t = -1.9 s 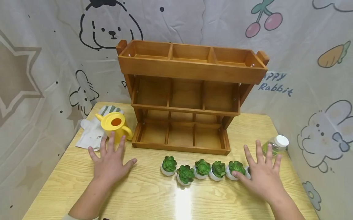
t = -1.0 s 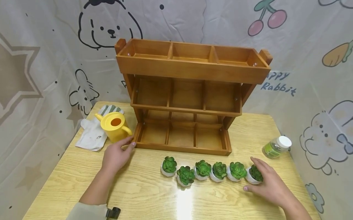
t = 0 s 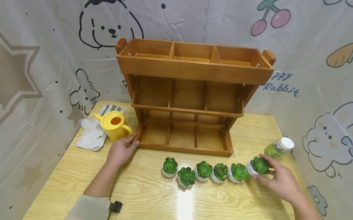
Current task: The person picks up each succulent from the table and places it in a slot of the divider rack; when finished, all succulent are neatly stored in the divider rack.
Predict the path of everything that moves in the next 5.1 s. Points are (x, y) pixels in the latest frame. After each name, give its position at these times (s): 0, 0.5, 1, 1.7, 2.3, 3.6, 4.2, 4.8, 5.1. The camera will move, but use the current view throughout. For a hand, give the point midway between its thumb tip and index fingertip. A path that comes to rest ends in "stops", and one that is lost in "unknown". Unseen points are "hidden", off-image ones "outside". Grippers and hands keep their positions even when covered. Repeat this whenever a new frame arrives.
green succulent in white pot: (258, 167) (254, 155) (248, 142) (241, 121) (227, 106) (216, 103) stops
right hand: (253, 164) (250, 153) (243, 140) (238, 120) (225, 106) (217, 103) (225, 105) (232, 110) (235, 114)

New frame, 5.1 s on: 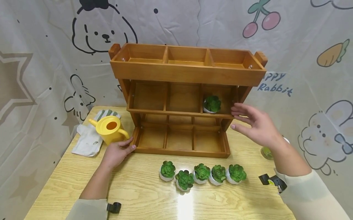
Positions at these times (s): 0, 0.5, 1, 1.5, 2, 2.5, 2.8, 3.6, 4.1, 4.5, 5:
green succulent in white pot: (236, 174) (236, 174) (236, 174) (236, 174) (236, 174) (236, 174) (236, 174) (236, 174) (238, 170) (239, 166) (236, 160)
right hand: (230, 115) (235, 124) (237, 134) (237, 144) (234, 155) (232, 165) (230, 170) (231, 172) (233, 168) (235, 163) (232, 158)

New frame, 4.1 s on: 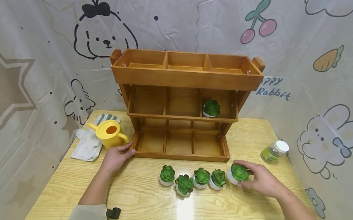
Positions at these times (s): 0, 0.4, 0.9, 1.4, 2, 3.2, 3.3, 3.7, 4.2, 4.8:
green succulent in white pot: (238, 174) (239, 170) (236, 164) (231, 159) (226, 151) (210, 135) (207, 133) (201, 127) (194, 120) (184, 111)
right hand: (233, 172) (234, 167) (231, 162) (227, 157) (223, 149) (206, 134) (204, 132) (198, 127) (192, 120) (181, 112)

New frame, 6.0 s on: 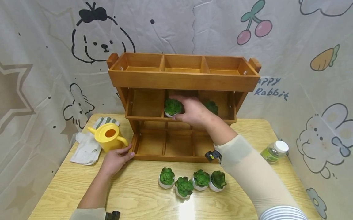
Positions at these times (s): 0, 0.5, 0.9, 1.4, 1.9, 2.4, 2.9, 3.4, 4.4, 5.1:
right hand: (170, 107) (172, 107) (175, 108) (182, 111) (188, 117) (194, 125) (198, 135) (201, 147) (210, 168) (216, 178)

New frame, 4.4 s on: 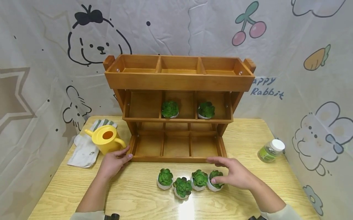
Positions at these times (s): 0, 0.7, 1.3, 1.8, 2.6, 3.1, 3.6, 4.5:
green succulent in white pot: (216, 180) (216, 180) (216, 180) (216, 179) (215, 171) (208, 166) (198, 162) (180, 150)
right hand: (208, 167) (214, 177) (214, 178) (215, 177) (213, 169) (207, 164) (197, 160) (180, 149)

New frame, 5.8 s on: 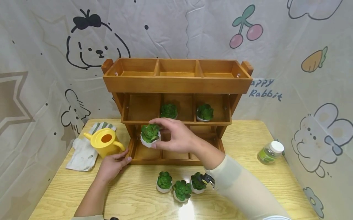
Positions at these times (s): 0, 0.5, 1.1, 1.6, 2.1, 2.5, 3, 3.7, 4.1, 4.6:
green succulent in white pot: (150, 135) (140, 125) (132, 114) (131, 110) (132, 111) stops
right hand: (151, 134) (142, 124) (134, 113) (132, 108) (133, 110) (135, 110) (138, 110) (142, 114) (146, 119) (153, 123)

